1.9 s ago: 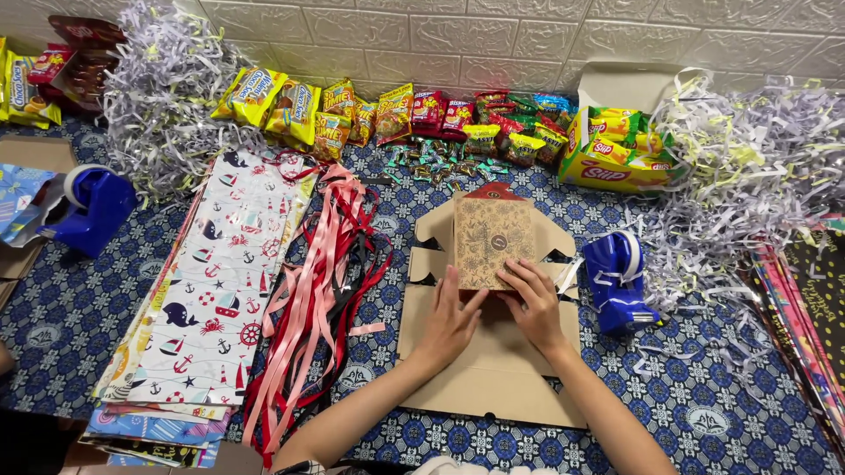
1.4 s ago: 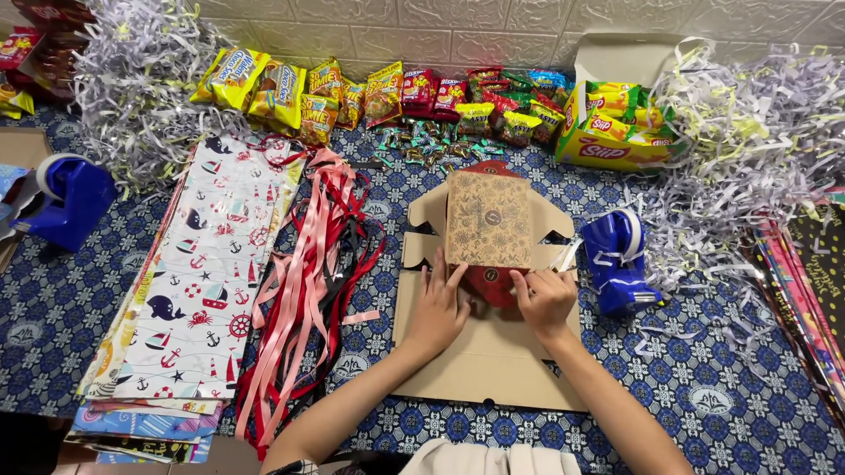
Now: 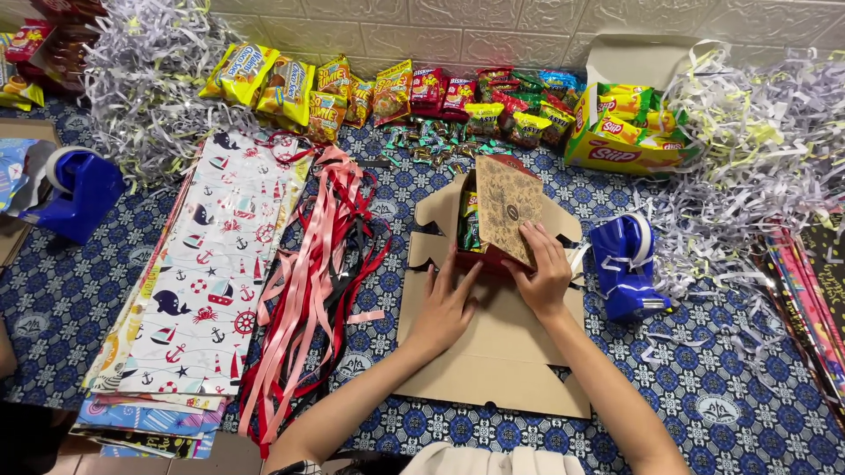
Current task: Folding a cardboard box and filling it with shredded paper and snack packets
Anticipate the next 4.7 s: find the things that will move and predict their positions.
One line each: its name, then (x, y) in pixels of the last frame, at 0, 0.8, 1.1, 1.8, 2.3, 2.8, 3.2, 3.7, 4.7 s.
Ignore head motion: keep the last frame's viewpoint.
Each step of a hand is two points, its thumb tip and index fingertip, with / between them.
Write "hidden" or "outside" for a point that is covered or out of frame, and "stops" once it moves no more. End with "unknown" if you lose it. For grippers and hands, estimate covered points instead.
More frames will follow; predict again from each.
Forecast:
right hand: (497, 259)/(519, 228) (498, 260)/(520, 226) (496, 258)/(513, 226) (496, 261)/(512, 228) (495, 271)/(497, 252) (484, 251)/(476, 252) (476, 247)/(477, 249) (471, 255)/(472, 254) (500, 271)/(500, 222)

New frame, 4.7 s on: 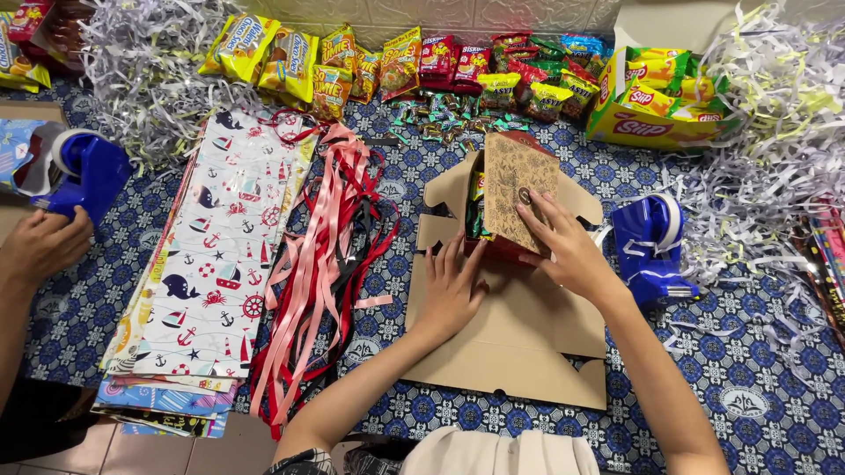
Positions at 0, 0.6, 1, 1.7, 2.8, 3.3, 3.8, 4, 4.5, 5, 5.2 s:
patterned brown and red cardboard box: (514, 194) (518, 192) (519, 191) (519, 192) (518, 194) (513, 197) (506, 220) (510, 220) (514, 204) (516, 217) (515, 216)
left hand: (483, 284)/(486, 242) (504, 255)/(497, 239) (497, 243)/(491, 246) (501, 247)/(491, 240) (494, 245)/(483, 239) (486, 255)/(474, 213) (519, 302)/(535, 290) (509, 235)/(525, 223) (503, 186)/(496, 166) (492, 250)/(493, 216) (491, 253)/(493, 221)
right hand: (513, 258)/(514, 206) (541, 271)/(540, 204) (528, 265)/(548, 212) (530, 260)/(548, 211) (517, 255)/(544, 211) (512, 257)/(519, 217) (565, 231)/(552, 209) (563, 232)/(557, 208) (517, 261)/(528, 234) (579, 222)/(577, 211) (576, 230)/(567, 247)

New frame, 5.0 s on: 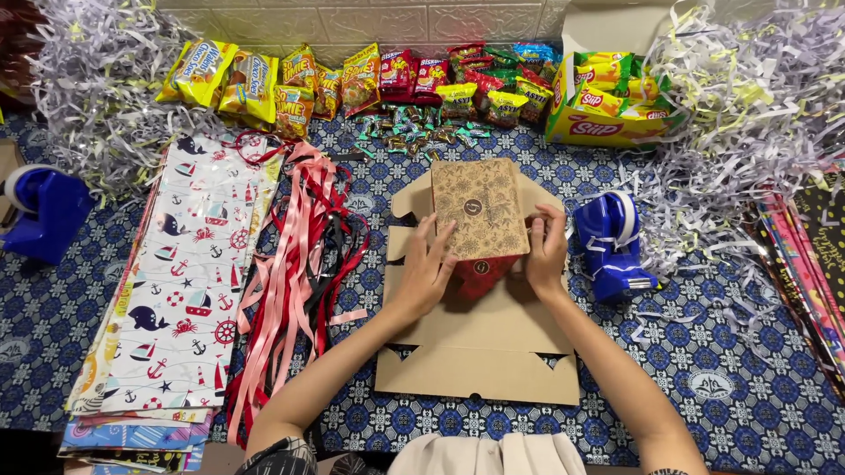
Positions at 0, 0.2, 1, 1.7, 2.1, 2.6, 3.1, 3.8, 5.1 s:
patterned brown and red cardboard box: (478, 220) (477, 220) (474, 218) (475, 201) (474, 205) (481, 226) (495, 230) (457, 220) (477, 221)
left hand: (455, 254)/(455, 222) (456, 258)/(455, 226) (449, 255)/(455, 230) (450, 257)/(454, 228) (452, 258)/(462, 234) (425, 241)/(427, 223) (431, 246)/(428, 224) (402, 239)/(401, 209) (442, 260)/(437, 217)
right hand: (539, 221)/(537, 211) (538, 228)/(532, 246) (474, 287)/(486, 282) (485, 259)/(505, 261) (493, 259)/(507, 246) (487, 300)/(473, 276) (548, 239)/(546, 217) (495, 267)/(502, 257) (463, 261)/(461, 242)

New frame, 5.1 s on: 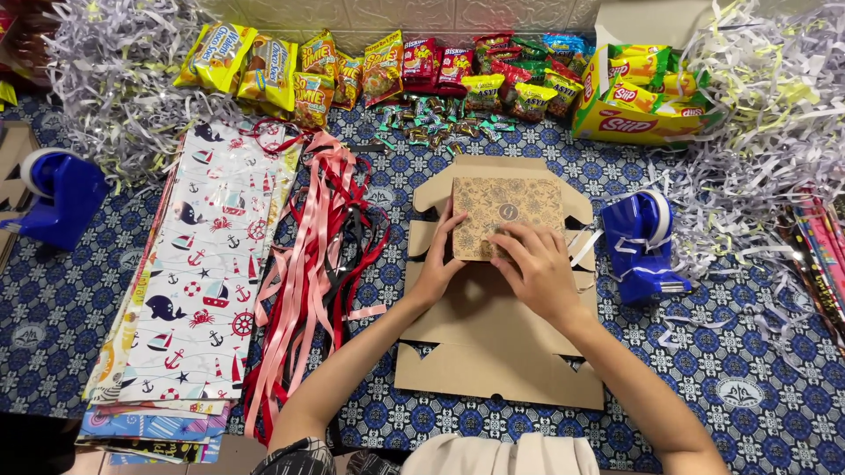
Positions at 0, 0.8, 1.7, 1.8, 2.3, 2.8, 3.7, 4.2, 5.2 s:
patterned brown and red cardboard box: (508, 219) (507, 220) (509, 222) (508, 222) (506, 218) (504, 217) (504, 214) (502, 213) (505, 201)
left hand: (470, 258)/(465, 213) (465, 254)/(462, 220) (493, 276)/(491, 266) (498, 279)/(498, 268) (522, 265)/(541, 255) (516, 261)/(538, 255) (503, 251)/(503, 237) (492, 247)/(489, 225) (490, 243)/(480, 192)
right hand: (492, 260)/(491, 240) (487, 259)/(471, 236) (561, 269)/(539, 223) (561, 268)/(539, 224) (554, 256)/(536, 218) (552, 246)/(534, 218) (507, 268)/(500, 225) (514, 253)/(500, 230) (525, 240)/(540, 204)

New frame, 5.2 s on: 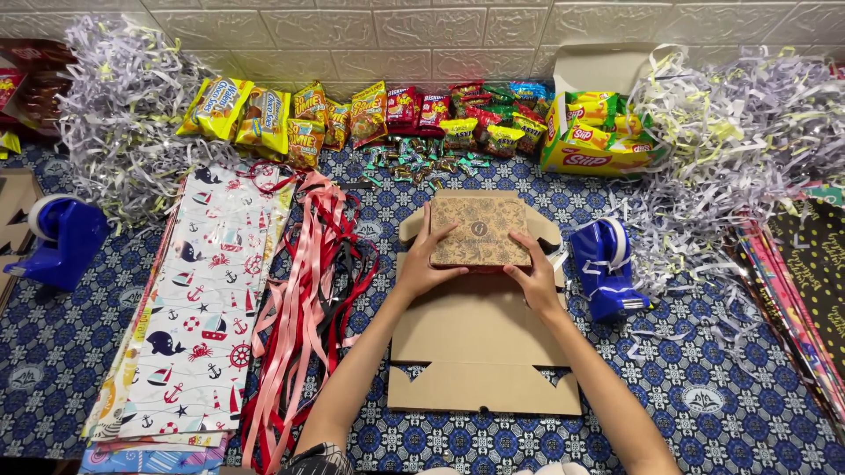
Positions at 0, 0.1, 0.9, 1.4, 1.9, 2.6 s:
patterned brown and red cardboard box: (481, 232) (480, 232) (526, 207) (548, 197) (546, 192) (544, 186)
left hand: (469, 270)/(457, 226) (469, 269)/(458, 231) (509, 246)/(511, 217) (528, 230)/(528, 199) (523, 225)/(519, 188) (510, 222)/(512, 189)
right hand: (500, 266)/(512, 233) (501, 264)/(512, 234) (539, 246)/(550, 228) (536, 249)/(536, 229) (523, 253)/(528, 225) (530, 254)/(530, 220)

